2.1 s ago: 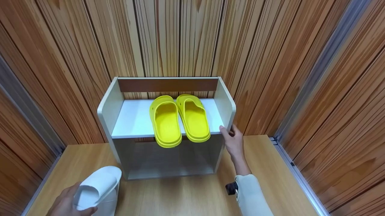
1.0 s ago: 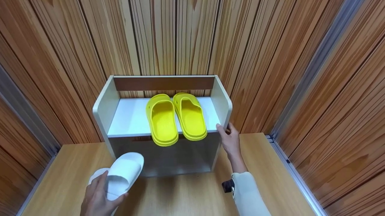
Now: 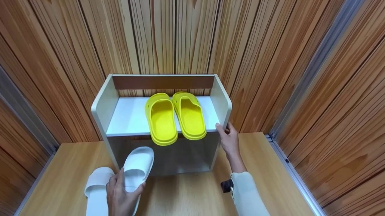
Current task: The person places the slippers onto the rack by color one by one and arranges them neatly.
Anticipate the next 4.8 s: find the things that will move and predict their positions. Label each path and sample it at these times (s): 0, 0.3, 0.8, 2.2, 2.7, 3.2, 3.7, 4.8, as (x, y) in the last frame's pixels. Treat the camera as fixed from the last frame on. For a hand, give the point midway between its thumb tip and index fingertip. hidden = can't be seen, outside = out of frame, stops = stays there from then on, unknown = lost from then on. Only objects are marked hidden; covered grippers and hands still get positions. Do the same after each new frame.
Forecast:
white slide slipper: (136, 175) (138, 171) (142, 165) (148, 164) (152, 162) (151, 160) (152, 160) (153, 166)
left hand: (136, 176) (139, 172) (142, 168) (149, 170) (152, 166) (152, 162) (154, 162) (148, 165)

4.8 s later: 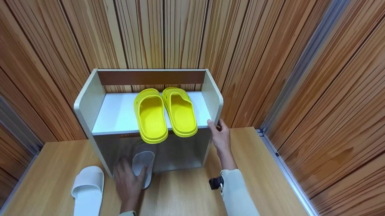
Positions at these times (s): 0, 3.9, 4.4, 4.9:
white slide slipper: (88, 193) hidden hidden (84, 185)

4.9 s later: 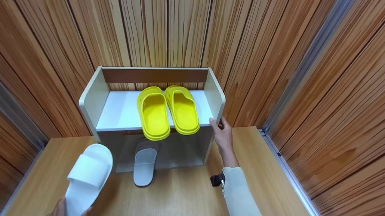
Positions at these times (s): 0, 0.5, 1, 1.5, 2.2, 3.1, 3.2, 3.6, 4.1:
white slide slipper: (88, 180) (108, 171) (128, 163) (146, 158) (158, 153) (164, 153) stops
left hand: (82, 202) (100, 194) (120, 183) (139, 175) (154, 167) (164, 167) (165, 167) (166, 170) (169, 168)

